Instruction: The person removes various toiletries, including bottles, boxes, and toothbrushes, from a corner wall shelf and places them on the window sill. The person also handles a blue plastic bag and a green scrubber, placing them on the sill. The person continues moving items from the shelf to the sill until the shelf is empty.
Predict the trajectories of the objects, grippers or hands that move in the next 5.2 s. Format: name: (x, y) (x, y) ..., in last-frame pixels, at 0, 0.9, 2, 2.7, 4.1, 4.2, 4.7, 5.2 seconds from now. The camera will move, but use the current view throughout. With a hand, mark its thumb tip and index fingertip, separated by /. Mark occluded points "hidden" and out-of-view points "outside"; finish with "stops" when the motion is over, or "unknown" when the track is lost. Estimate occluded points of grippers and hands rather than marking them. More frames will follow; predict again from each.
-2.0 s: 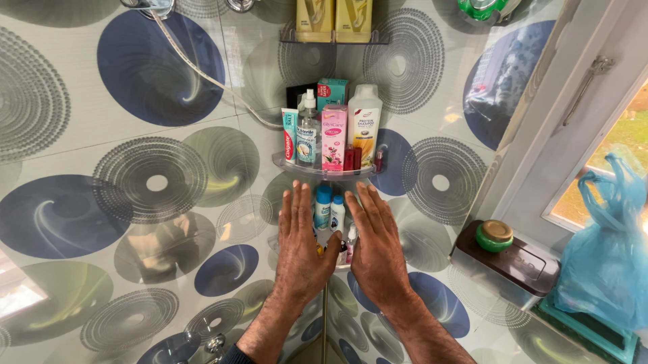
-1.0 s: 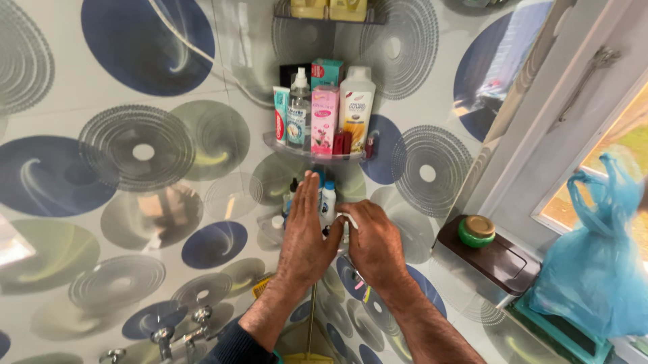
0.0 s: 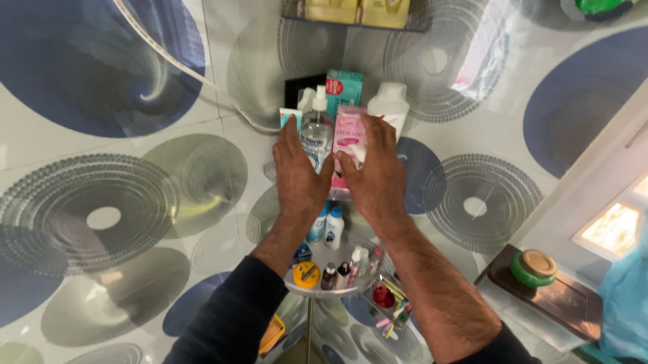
pink carton: (348, 142) (343, 151) (351, 145) (525, 254) hidden hidden outside hidden
clear spray bottle: (317, 136) (316, 138) (314, 135) (488, 223) outside outside outside outside
small white cloth: (356, 154) (350, 135) (370, 145) (584, 282) hidden hidden hidden hidden
left hand: (332, 159)/(290, 117) (330, 162)/(301, 118) (322, 118)/(309, 100) (500, 207)/(485, 174) unknown
right hand: (339, 157)/(362, 115) (343, 149)/(355, 115) (345, 152)/(350, 113) (499, 261)/(548, 220) unknown

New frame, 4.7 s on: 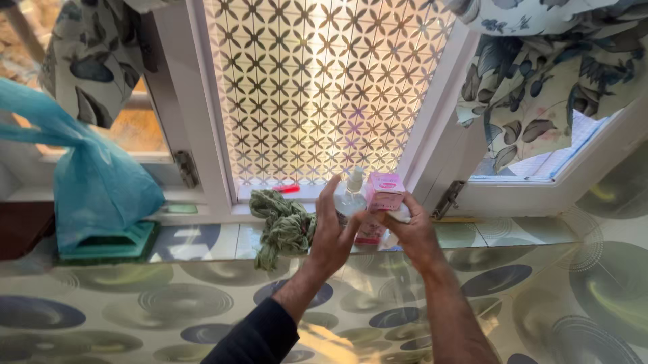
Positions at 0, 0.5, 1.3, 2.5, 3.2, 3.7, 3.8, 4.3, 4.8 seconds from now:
pink carton: (380, 205) (402, 214) (412, 207) stops
clear spray bottle: (350, 202) (370, 210) stops
small white cloth: (396, 224) (410, 245) (438, 301) (524, 296) (576, 218) (517, 221) stops
green scrubbing rag: (281, 225) (281, 225) (387, 262) (494, 261) (536, 225) (549, 224) stops
left hand: (362, 214)/(335, 179) (370, 248)/(339, 208) (423, 292)/(397, 270) (406, 270)/(387, 249) (509, 246)/(510, 214) (505, 250)/(506, 222) (508, 251)/(504, 226) (496, 240)/(484, 235) (452, 258)/(456, 249)
right hand: (378, 214)/(381, 193) (390, 234)/(403, 208) (431, 296)/(410, 255) (522, 241)/(513, 243) (608, 181)/(587, 188) (540, 224)/(547, 198) (531, 230)/(539, 211) (517, 235)/(517, 213) (494, 258)/(495, 227)

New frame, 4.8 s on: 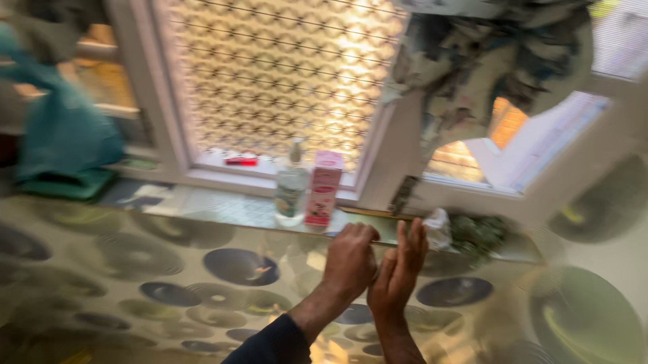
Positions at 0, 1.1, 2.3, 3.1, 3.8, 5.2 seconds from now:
white shampoo bottle: hidden outside outside outside outside (225, 149)
maroon lipstick with silver top: hidden outside outside outside outside (249, 187)
left hand: (367, 246)/(373, 239) outside outside outside outside (232, 193)/(227, 177)
right hand: (393, 249)/(403, 222) outside outside outside outside (243, 191)/(253, 180)

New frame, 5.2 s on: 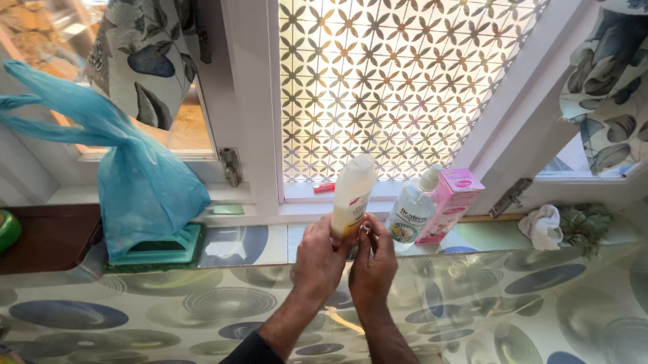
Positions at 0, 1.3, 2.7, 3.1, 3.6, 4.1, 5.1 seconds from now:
dark red lipstick tube: hidden (330, 261) (470, 230) (468, 229) (470, 235) stops
red lipstick tube: hidden (318, 254) (448, 269) (468, 266) (484, 261) (477, 227) (532, 266)
left hand: (352, 241)/(340, 222) (343, 262)/(311, 225) (455, 272)/(448, 253) (464, 270)/(463, 251) (480, 273)/(469, 245) (480, 271)/(474, 248) (282, 287)/(252, 275)
right hand: (364, 236)/(371, 221) (345, 283)/(353, 259) (458, 234)/(461, 223) (453, 239)/(460, 223) (482, 272)/(478, 254) (472, 235)/(474, 218) (370, 311)/(368, 276)

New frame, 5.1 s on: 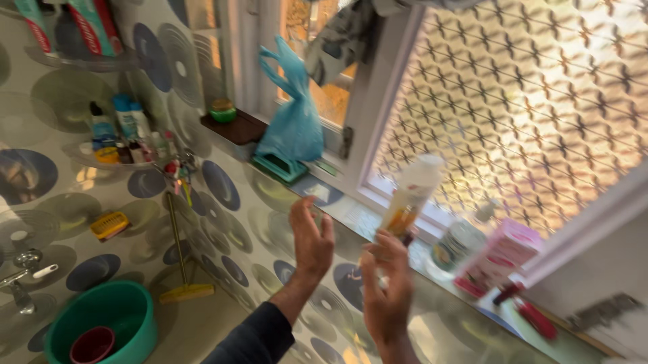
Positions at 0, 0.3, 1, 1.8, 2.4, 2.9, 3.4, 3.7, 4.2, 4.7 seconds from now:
blue plastic bag: (294, 119) (294, 119) (297, 95) (116, 196) outside outside outside outside outside outside
left hand: (325, 216)/(313, 195) (266, 182)/(256, 159) (249, 152)/(246, 140) (118, 240)/(129, 226) outside outside outside outside outside outside
right hand: (367, 258)/(382, 238) (298, 146)/(322, 142) (320, 106)/(320, 110) (113, 182)/(122, 169) outside outside outside outside outside outside

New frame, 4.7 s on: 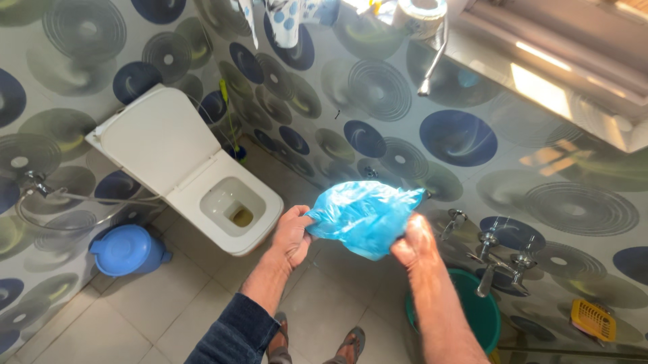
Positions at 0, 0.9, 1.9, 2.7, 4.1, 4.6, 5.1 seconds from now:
blue plastic bag: (364, 217) (368, 238) (354, 132) (344, 2) hidden hidden hidden
left hand: (315, 215)/(313, 211) (345, 199)/(355, 204) (357, 116)/(352, 97) (329, 7)/outside outside outside outside
right hand: (394, 204)/(384, 199) (386, 227)/(382, 207) (357, 167)/(357, 107) outside outside outside outside

